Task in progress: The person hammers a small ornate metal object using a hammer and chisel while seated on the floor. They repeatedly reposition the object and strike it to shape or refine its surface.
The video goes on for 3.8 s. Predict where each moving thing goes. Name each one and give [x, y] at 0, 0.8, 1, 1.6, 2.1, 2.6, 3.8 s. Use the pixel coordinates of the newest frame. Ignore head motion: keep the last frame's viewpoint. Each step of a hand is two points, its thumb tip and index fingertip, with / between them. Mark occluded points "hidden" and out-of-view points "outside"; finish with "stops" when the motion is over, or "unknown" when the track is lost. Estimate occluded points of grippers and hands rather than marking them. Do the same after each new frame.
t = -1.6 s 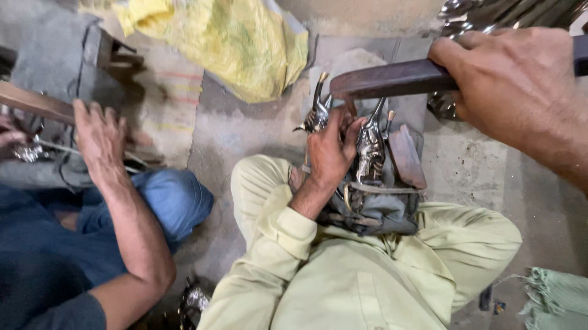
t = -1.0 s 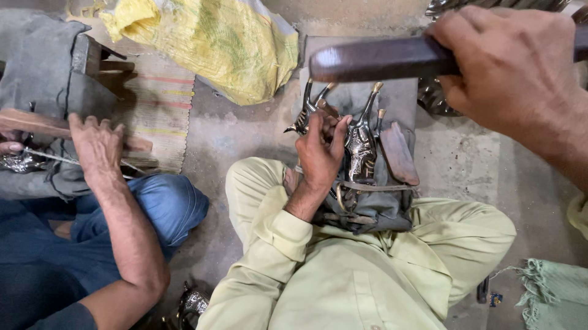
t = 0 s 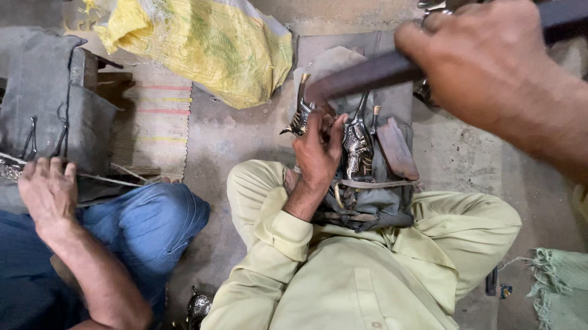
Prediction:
dark wooden mallet stick: [393, 68] [391, 83] [393, 82] [405, 80] [410, 80] [423, 66] [413, 88]
left hand: [342, 116]/[328, 113] [342, 125]/[330, 118] [342, 124]/[330, 115] [345, 122]/[332, 117] [345, 123]/[333, 117] [343, 125]/[333, 110] [344, 130]/[335, 125]
right hand: [433, 60]/[423, 42] [420, 68]/[423, 56] [425, 72]/[425, 53] [441, 72]/[438, 52] [433, 75]/[441, 57] [447, 79]/[449, 51] [445, 89]/[437, 69]

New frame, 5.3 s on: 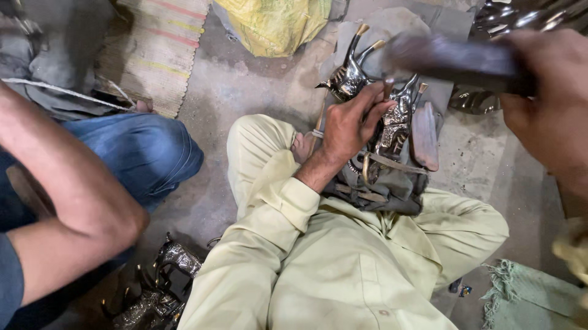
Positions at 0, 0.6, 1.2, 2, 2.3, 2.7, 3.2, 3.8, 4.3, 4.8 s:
dark wooden mallet stick: [482, 66] [482, 71] [491, 70] [501, 75] [519, 54] [507, 59] [506, 93] [470, 95] [489, 87] [472, 95]
small thin chisel: [389, 85] hidden hidden hidden [390, 89] [392, 89] [369, 82] [378, 88] [386, 93] hidden
left hand: [390, 103]/[383, 83] [394, 103]/[386, 83] [395, 105]/[389, 83] [391, 105]/[388, 86] [389, 106]/[383, 88] [388, 107]/[384, 87] [377, 100]/[371, 86] [384, 106]/[381, 87] stops
right hand: [500, 93]/[511, 51] [523, 73]/[515, 49] [525, 82]/[528, 44] [535, 91]/[537, 63] [537, 74]/[538, 40] [528, 79]/[527, 40] [485, 136]/[510, 107] [505, 115]/[508, 74] [518, 99]/[514, 72] [529, 106]/[516, 73]

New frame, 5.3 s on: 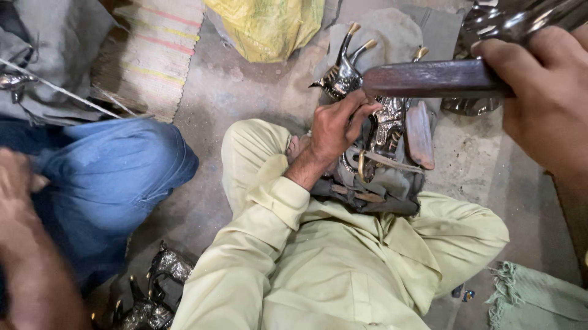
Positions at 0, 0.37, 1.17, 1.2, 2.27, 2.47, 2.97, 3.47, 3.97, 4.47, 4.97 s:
dark wooden mallet stick: [455, 79] [452, 84] [465, 91] [468, 92] [473, 100] [507, 136] [439, 190] stops
small thin chisel: hidden hidden hidden hidden [369, 98] [294, 88] [313, 134] [307, 86] [322, 78] [338, 70] [353, 61]
ornate metal deer figurine: [388, 110] [388, 114] [387, 114] [388, 115] [379, 103] [379, 103] [379, 103] [379, 103] [378, 100] [366, 140] [378, 135]
thin beige holding strap: [379, 159] [379, 159] [379, 159] [379, 159] [379, 159] [379, 159] [367, 151] [372, 95] [371, 72] [362, 99] [398, 90]
left hand: [372, 105]/[366, 90] [371, 105]/[369, 91] [364, 106]/[373, 86] [365, 106]/[373, 86] [362, 102]/[370, 89] [311, 101]/[302, 93] [321, 146]/[318, 127] [327, 81]/[315, 74] [325, 69]/[319, 67] [326, 86]/[327, 79] [377, 79]/[366, 56]
right hand: [506, 90]/[497, 52] [512, 88]/[495, 60] [514, 95]/[506, 72] [512, 96]/[506, 72] [513, 121]/[510, 92] [478, 162]/[500, 150] [435, 201]/[442, 188] [418, 124]/[422, 122] [405, 60]/[402, 54] [388, 110]/[396, 85] [413, 80]/[396, 101]

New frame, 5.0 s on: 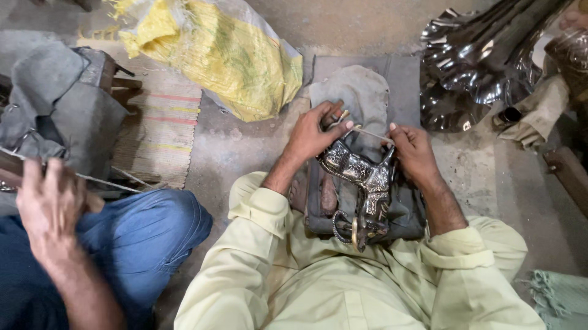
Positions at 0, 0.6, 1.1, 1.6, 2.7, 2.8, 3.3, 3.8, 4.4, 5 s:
small thin chisel: [332, 112] [341, 106] [346, 104] [350, 102] [354, 103] [353, 101] [354, 99] [349, 102] [347, 104] [333, 109]
thin beige holding strap: [370, 134] [378, 135] [379, 130] [379, 132] [377, 130] [378, 130] [372, 133] [378, 145] [373, 144] [372, 147]
reddish wooden block: hidden [418, 156] [418, 156] [418, 156] [418, 156] [418, 156] [418, 156] [411, 150] [394, 115] [394, 115]
left hand: [354, 123]/[342, 106] [363, 129]/[347, 108] [365, 123]/[349, 105] [365, 126]/[349, 109] [364, 125]/[349, 111] [366, 125]/[350, 108] [346, 115]/[351, 106] [350, 121]/[347, 110] [352, 125]/[344, 111] [348, 139]/[343, 110]
right hand: [387, 118]/[377, 137] [394, 143]/[390, 151] [399, 122]/[395, 128] [401, 133]/[398, 130] [403, 141]/[396, 127] [403, 139]/[396, 127] [393, 144]/[392, 138] [411, 159]/[420, 147] [402, 127]/[406, 125] [423, 211]/[433, 203]

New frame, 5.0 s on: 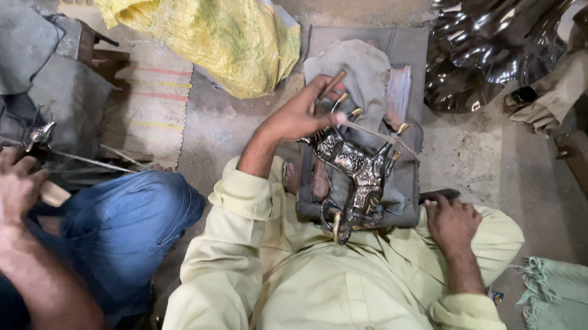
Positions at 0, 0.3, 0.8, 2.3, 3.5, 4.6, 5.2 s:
dark wooden mallet stick: [437, 195] [441, 190] [448, 179] [403, 167] [426, 162] [432, 156] [421, 164]
small thin chisel: [330, 87] [295, 113] [283, 147] hidden hidden [354, 157] hidden
ornate metal deer figurine: [357, 163] [357, 161] [357, 161] [369, 167] [371, 170] [372, 160] [374, 170]
thin beige holding strap: [369, 131] [348, 121] stops
left hand: [344, 120]/[341, 88] [296, 126]/[303, 115] [295, 159]/[288, 136] [343, 159]/[345, 149] stops
right hand: [422, 196]/[434, 188] [411, 185]/[416, 183] [438, 170]/[455, 153] [472, 143]/[450, 119] [490, 155]/[483, 132] [476, 142]/[469, 129] [479, 138]/[464, 123]

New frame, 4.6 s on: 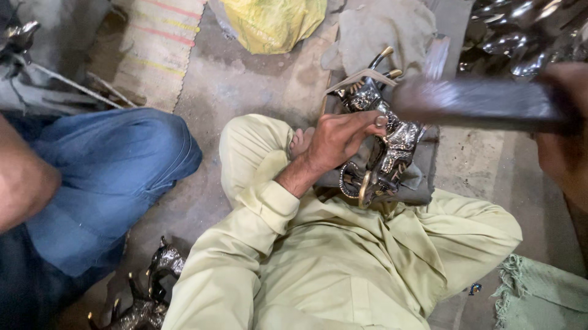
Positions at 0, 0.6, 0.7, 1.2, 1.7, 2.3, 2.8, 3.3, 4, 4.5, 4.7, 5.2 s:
dark wooden mallet stick: [505, 105] [482, 118] [478, 117] [478, 117] [475, 116] [481, 110] [472, 118] [481, 121] [471, 121] [477, 117] [483, 117] [495, 116]
small thin chisel: [380, 123] hidden hidden hidden hidden hidden hidden hidden hidden hidden hidden [359, 103]
ornate metal deer figurine: [397, 129] [395, 142] [395, 142] [396, 142] [396, 141] [399, 138] [398, 141] [398, 147] [396, 143] [397, 139] [397, 140] [394, 129]
left hand: [366, 126]/[375, 112] [362, 131]/[371, 117] [364, 126]/[374, 113] [362, 128]/[370, 115] [368, 130]/[373, 115] [365, 126]/[375, 118] [368, 130]/[377, 124] [363, 129]/[368, 115] [361, 129]/[373, 109] [361, 126]/[373, 112] [366, 124]/[372, 108] [360, 114]/[359, 100]
right hand: [524, 114]/[523, 97] [524, 112]/[515, 92] [519, 113]/[513, 94] [533, 113]/[521, 86] [521, 109]/[516, 99] [530, 120]/[515, 95] [516, 119]/[512, 95] [531, 121]/[521, 100] [519, 125]/[518, 103] [533, 129]/[523, 107] [527, 119]/[516, 101] [496, 132]/[507, 107]

